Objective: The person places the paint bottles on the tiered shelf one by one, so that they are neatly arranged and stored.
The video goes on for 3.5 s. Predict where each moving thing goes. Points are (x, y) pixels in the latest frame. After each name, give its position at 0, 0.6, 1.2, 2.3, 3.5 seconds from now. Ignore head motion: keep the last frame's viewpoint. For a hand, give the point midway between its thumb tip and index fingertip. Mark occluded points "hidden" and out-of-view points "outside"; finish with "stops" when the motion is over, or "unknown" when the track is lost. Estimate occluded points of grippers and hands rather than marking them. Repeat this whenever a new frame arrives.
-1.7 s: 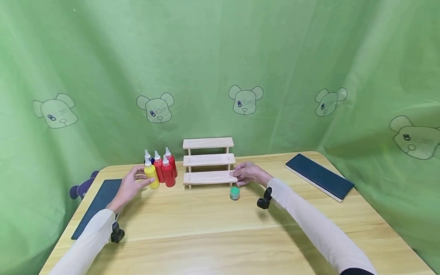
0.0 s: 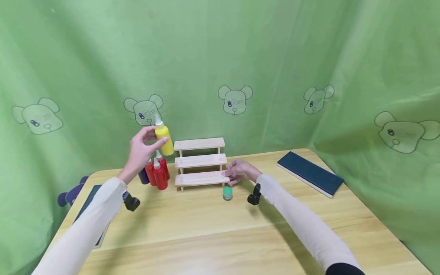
yellow paint bottle: (164, 139) (187, 134) (198, 134) (209, 131) (210, 131)
left hand: (175, 133) (198, 129) (209, 129) (221, 127) (211, 125)
right hand: (235, 173) (236, 173) (236, 172) (232, 156) (232, 157)

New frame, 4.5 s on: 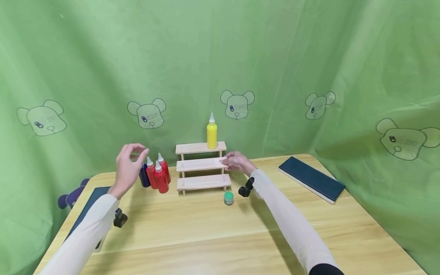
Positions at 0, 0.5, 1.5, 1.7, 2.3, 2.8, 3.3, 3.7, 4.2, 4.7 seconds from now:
dark blue paint bottle: (144, 176) (144, 176) (141, 175) (136, 174) (133, 143) (157, 135) (173, 134) (184, 136) (198, 137) (199, 136)
left hand: (158, 148) (151, 160) (150, 169) (146, 166) (144, 137) (169, 127) (184, 127) (195, 130) (211, 130) (213, 129)

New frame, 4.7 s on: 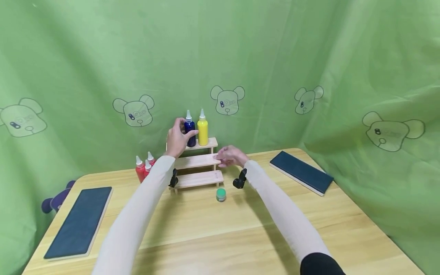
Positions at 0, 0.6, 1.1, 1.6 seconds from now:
left hand: (204, 126) (200, 127) (186, 123) (157, 132)

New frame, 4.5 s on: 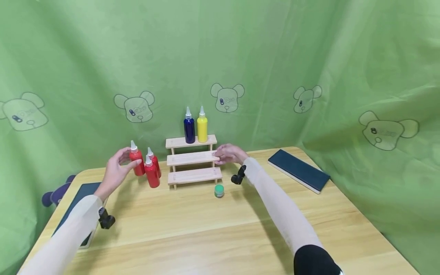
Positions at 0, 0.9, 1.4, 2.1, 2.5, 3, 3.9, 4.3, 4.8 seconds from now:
red paint bottle: (137, 162) (143, 133) (162, 128) (177, 131) stops
left hand: (148, 153) (152, 124) (173, 118) (188, 123) (189, 123) (182, 121) (156, 143) (160, 159) (163, 170)

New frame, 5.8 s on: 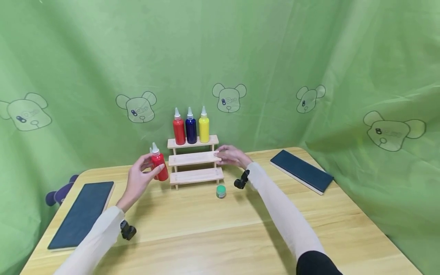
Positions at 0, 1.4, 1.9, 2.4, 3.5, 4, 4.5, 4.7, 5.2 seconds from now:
red paint bottle: (159, 166) (203, 146) (203, 146) stops
left hand: (171, 159) (215, 140) (215, 140) (218, 141) (163, 141) (159, 152) (165, 161) stops

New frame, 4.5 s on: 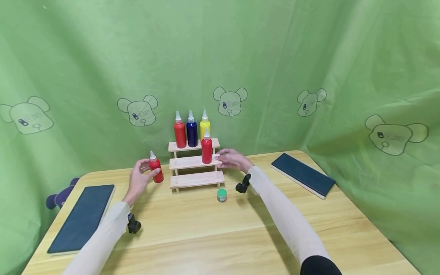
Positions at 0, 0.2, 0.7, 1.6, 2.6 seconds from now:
red paint bottle: (156, 170) (158, 169) (157, 171) (165, 155) (193, 151)
left hand: (166, 164) (168, 165) (168, 163) (177, 147) (206, 145)

